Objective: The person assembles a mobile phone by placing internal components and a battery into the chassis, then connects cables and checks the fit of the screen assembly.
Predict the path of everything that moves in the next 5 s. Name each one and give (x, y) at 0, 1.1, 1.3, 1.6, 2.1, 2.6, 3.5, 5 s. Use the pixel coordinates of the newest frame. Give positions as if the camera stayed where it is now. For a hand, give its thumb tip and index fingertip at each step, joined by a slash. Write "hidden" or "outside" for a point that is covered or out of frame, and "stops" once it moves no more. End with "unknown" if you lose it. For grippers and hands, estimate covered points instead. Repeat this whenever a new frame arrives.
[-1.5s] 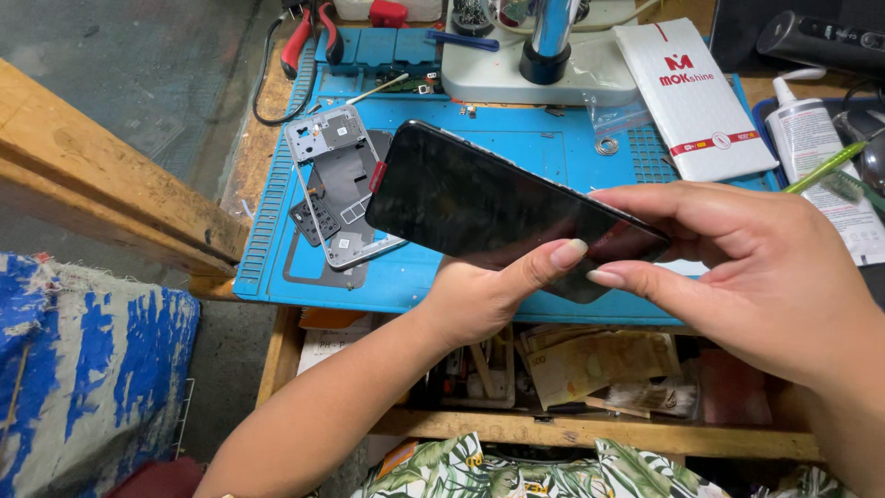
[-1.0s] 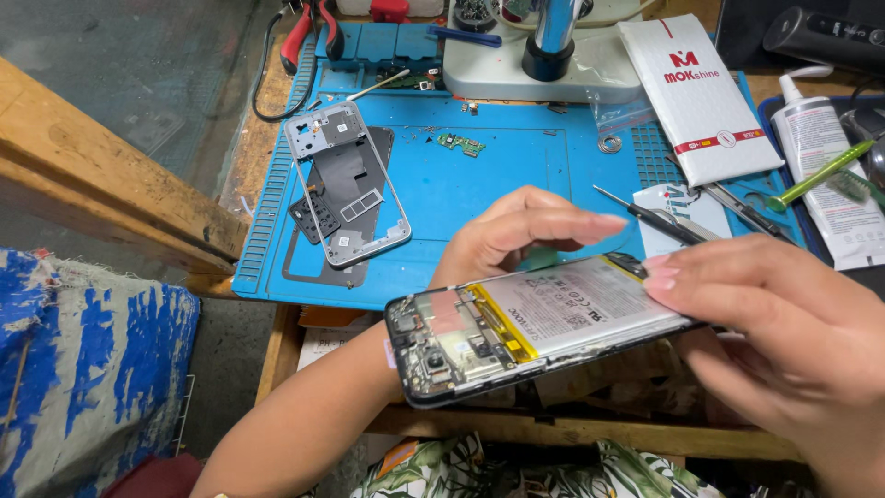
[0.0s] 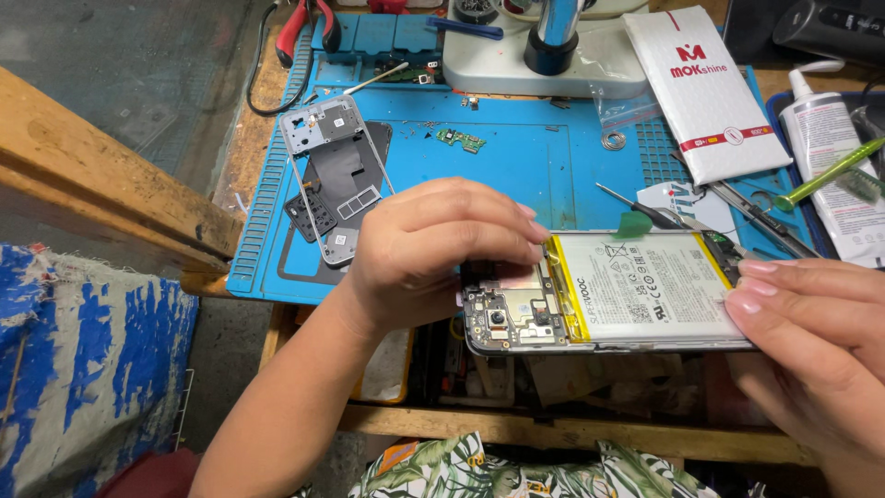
black smartphone with exposed battery: (608, 293) (626, 256) (620, 262) (623, 261) (621, 264) (622, 265) (598, 242) (541, 235)
white charging cable: hidden hidden hidden (833, 368) (815, 345) (816, 344) (836, 366) (660, 443)
left hand: (529, 281)/(529, 255) (547, 266)/(535, 245) (554, 274)/(532, 255) (557, 272)/(540, 256) (556, 273)/(538, 252) (556, 274)/(537, 255) (556, 262)/(543, 214) (552, 272)/(542, 218)
right hand: (728, 314)/(741, 300) (709, 287)/(716, 258) (700, 292)/(700, 253) (658, 256)/(638, 229) (603, 254)/(609, 240) (608, 258)/(610, 244) (637, 267)/(617, 248) (599, 290)/(577, 236)

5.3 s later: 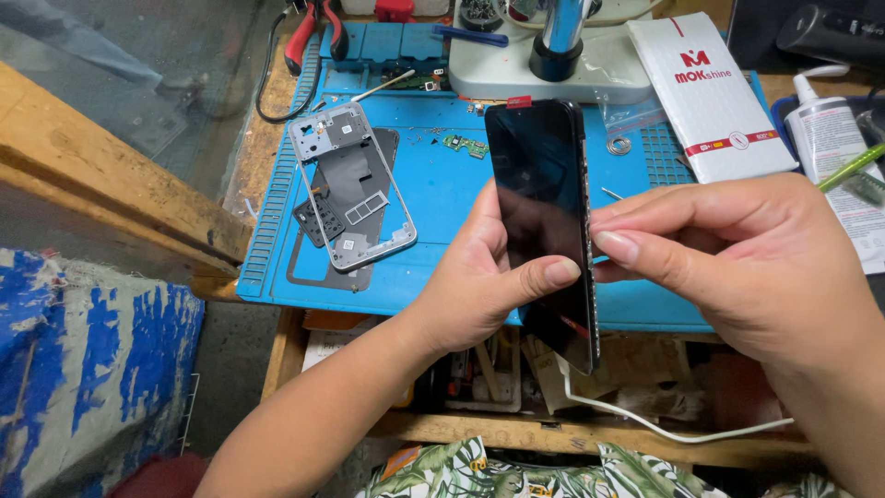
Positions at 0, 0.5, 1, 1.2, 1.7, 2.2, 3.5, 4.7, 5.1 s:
black smartphone with exposed battery: (546, 232) (547, 230) (550, 230) (549, 226) (558, 225) (567, 233) (573, 238) stops
white charging cable: (661, 430) (664, 431) (666, 435) (668, 436) (673, 450) (658, 450) stops
left hand: (567, 268)/(547, 208) (572, 266)/(551, 199) (574, 264)/(551, 195) (575, 261)/(551, 187) (585, 252)/(559, 176) (602, 259)/(570, 182) (608, 265)/(574, 189) stops
right hand: (627, 247)/(611, 228) (630, 241)/(620, 221) (628, 238)/(624, 225) (628, 233)/(624, 220) (645, 219)/(634, 207) (656, 224)/(642, 221) (658, 232)/(644, 229) stops

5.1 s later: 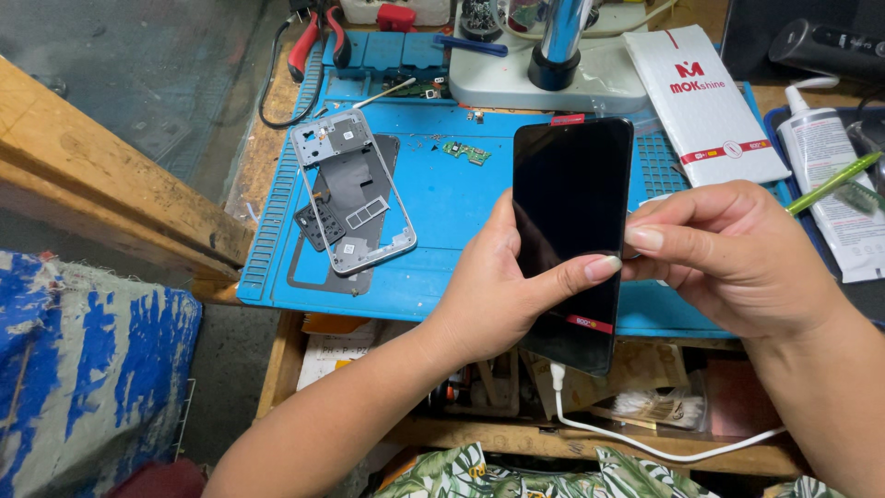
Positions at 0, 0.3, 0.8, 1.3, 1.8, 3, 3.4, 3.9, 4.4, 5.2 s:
black smartphone with exposed battery: (571, 243) (563, 234) (567, 213) (607, 234) (633, 253) (628, 257) (624, 263) (622, 270) (628, 269) (618, 262)
white charging cable: (655, 452) (659, 446) (692, 398) hidden hidden hidden (803, 239) (807, 242) (811, 246) (815, 291)
left hand: (604, 267)/(573, 193) (598, 257)/(565, 193) (561, 232)/(550, 183) (562, 263)/(536, 192) (534, 248)/(547, 232) (566, 289)/(573, 256) (561, 302)/(570, 262) (557, 301)/(569, 260) (563, 298)/(573, 270) (569, 275)/(553, 248)
right hand: (655, 237)/(641, 232) (654, 234)/(631, 225) (606, 280)/(599, 233) (693, 255)/(659, 221) (695, 285)/(665, 264) (705, 271)/(672, 246) (703, 278)/(661, 246) (695, 287)/(661, 246) (704, 288)/(667, 258) (663, 288)/(634, 245)

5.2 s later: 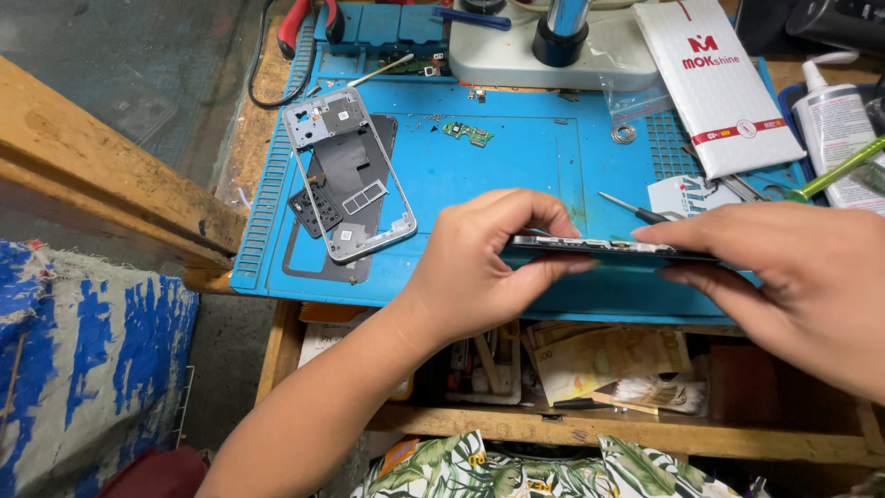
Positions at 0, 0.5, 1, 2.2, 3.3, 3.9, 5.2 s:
white charging cable: (842, 282) (842, 310) (838, 310) (833, 309) (839, 310) stops
right hand: (675, 278)/(645, 233) (651, 231)/(639, 216) (637, 231)/(635, 228) (646, 220)/(631, 227) (647, 219)/(629, 225) (648, 221)/(634, 224) (659, 216)/(634, 221)

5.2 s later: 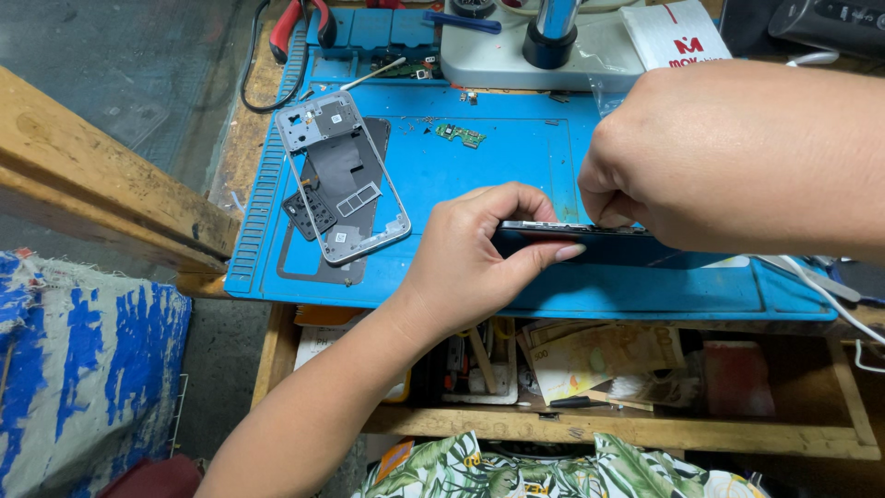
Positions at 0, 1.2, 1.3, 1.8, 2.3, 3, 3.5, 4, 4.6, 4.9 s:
black smartphone with exposed battery: (626, 245) (625, 150) (622, 143) (541, 173) (499, 230) (536, 253) (537, 254) (544, 262) (554, 264) (557, 265)
white charging cable: (830, 299) (761, 339) (740, 370) (776, 388) (828, 412) (655, 414) (656, 415) (662, 415) (650, 409) (647, 409)
left hand: (571, 253)/(545, 227) (512, 183)/(527, 133) (529, 196)/(551, 152) (547, 238)/(554, 181) (500, 251)/(570, 171) (549, 305)/(600, 270) (553, 306)/(583, 293) (561, 316)/(609, 270) (558, 340)/(613, 244) (557, 335)/(613, 244)
right hand: (650, 210)/(626, 216) (658, 189)/(644, 156) (652, 178)/(642, 143) (556, 223)/(558, 172) (553, 380)/(544, 311) (588, 235)/(591, 200) (587, 231)/(585, 197) (592, 233)/(606, 197) (612, 231)/(593, 206) (615, 231)/(596, 205)

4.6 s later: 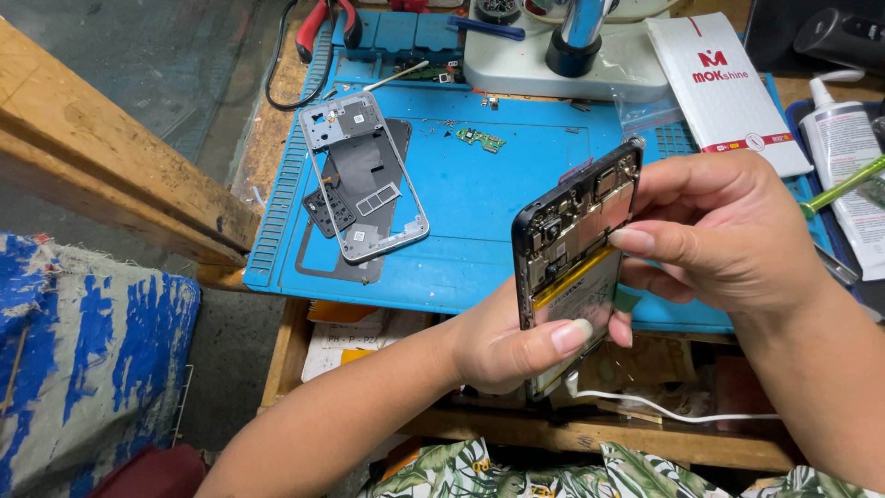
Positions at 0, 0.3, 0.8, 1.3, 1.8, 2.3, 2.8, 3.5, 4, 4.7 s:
black smartphone with exposed battery: (575, 266) (578, 266) (593, 236) (596, 241) (597, 250) (619, 281) (615, 273) (602, 267) (603, 269) (556, 213)
white charging cable: (666, 412) (663, 412) (668, 379) (680, 392) (687, 376) (690, 371) (686, 377) (679, 410) (674, 405) (694, 393)
left hand: (580, 338)/(636, 248) (579, 334)/(635, 248) (596, 263)/(616, 231) (618, 259)/(626, 233) (616, 278)/(627, 243) (632, 319)/(627, 277) (625, 326)/(622, 262) (618, 283)/(629, 253) (619, 285)/(630, 251) (545, 197)/(563, 161)
right hand: (634, 235)/(616, 211) (637, 236)/(619, 210) (669, 230)/(673, 165) (665, 241)/(673, 187) (678, 259)/(684, 198) (704, 300)/(698, 265) (707, 302)/(702, 244) (662, 265)/(659, 197) (660, 266)/(669, 207) (617, 248)/(598, 186)

